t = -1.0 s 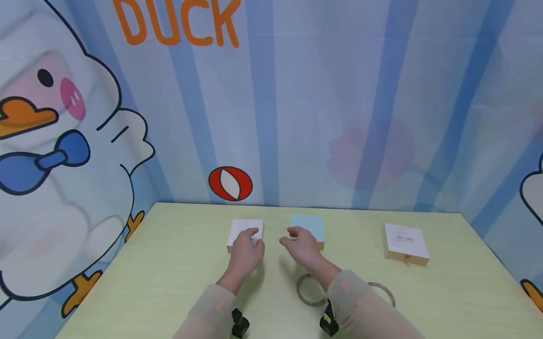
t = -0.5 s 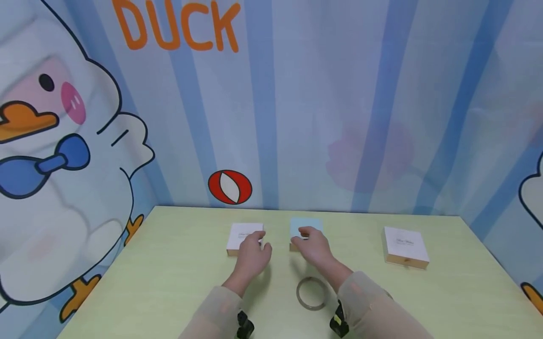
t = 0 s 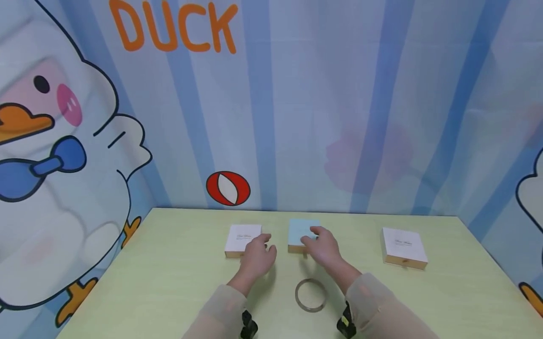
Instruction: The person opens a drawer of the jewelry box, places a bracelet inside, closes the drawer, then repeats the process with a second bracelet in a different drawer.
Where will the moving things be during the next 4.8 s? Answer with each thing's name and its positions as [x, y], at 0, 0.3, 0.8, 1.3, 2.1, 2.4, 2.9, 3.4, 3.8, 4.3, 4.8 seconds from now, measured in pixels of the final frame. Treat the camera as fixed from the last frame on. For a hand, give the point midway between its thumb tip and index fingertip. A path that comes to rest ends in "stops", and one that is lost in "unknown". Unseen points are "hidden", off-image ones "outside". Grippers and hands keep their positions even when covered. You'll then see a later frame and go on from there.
left hand: [272, 234] [277, 236] [284, 237] [290, 239] stops
right hand: [304, 227] [309, 228] [316, 231] [317, 234] [319, 241] [310, 245] [306, 250] stops

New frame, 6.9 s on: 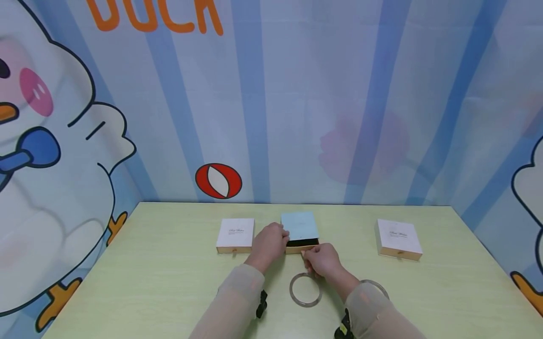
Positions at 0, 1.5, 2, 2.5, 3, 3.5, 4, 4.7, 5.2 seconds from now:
right hand: [300, 251] [301, 256] [301, 257] [302, 259] [302, 261] [303, 263] [303, 264] [302, 265] [304, 269]

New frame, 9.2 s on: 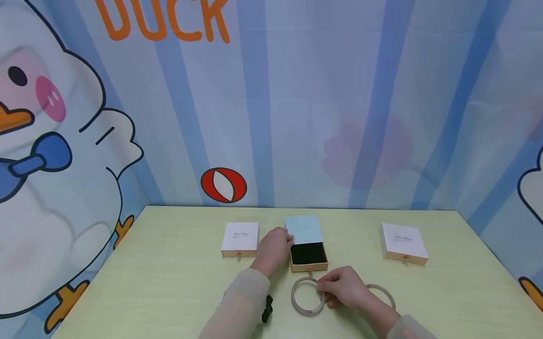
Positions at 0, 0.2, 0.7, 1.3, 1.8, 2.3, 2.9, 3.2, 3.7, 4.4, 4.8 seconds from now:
translucent gray bangle bracelet: [308, 296] [308, 296] [308, 294] [308, 291] [309, 289] [310, 286] [312, 283] [313, 281] [314, 278] [315, 275] [316, 273]
right hand: [312, 277] [312, 277] [312, 275] [313, 272] [314, 272] [316, 269] [318, 267] [319, 266] [321, 263] stops

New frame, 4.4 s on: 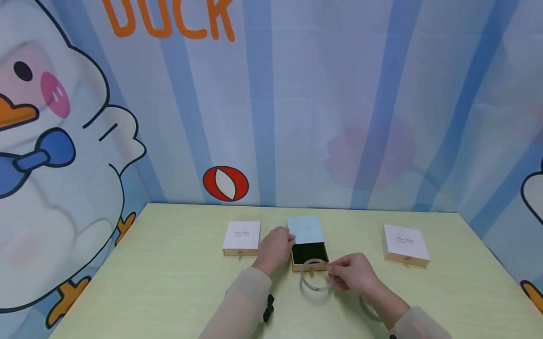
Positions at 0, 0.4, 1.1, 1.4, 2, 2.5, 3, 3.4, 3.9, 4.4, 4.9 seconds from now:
translucent gray bangle bracelet: [316, 275] [317, 273] [319, 271] [319, 270] [319, 269] [320, 267] [320, 263] [319, 261] [319, 259] stops
right hand: [323, 262] [325, 260] [326, 258] [327, 257] [328, 256] [327, 254] [327, 251] [326, 249] [325, 246] stops

